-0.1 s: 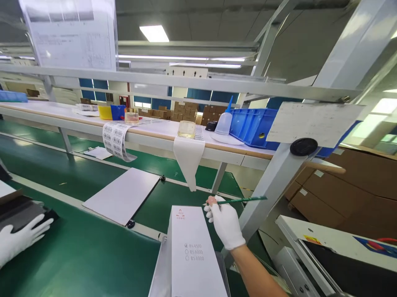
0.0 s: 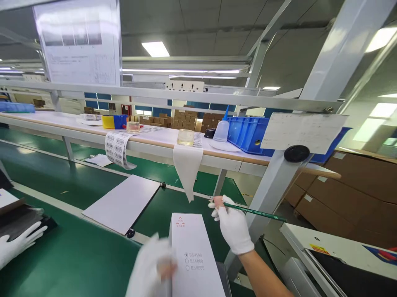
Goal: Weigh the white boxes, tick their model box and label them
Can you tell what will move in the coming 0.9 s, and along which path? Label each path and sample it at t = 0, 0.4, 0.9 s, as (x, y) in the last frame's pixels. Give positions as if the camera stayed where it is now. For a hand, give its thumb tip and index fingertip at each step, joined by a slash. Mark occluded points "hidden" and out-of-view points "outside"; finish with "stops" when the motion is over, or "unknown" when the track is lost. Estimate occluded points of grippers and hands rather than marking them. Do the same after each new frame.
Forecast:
green pen: (248, 210) (206, 173) (190, 166)
left hand: (172, 254)/(176, 227) (180, 140)/(178, 141) (180, 151)/(175, 145)
right hand: (215, 193)/(210, 198) (198, 153)/(198, 145) (189, 146)/(190, 150)

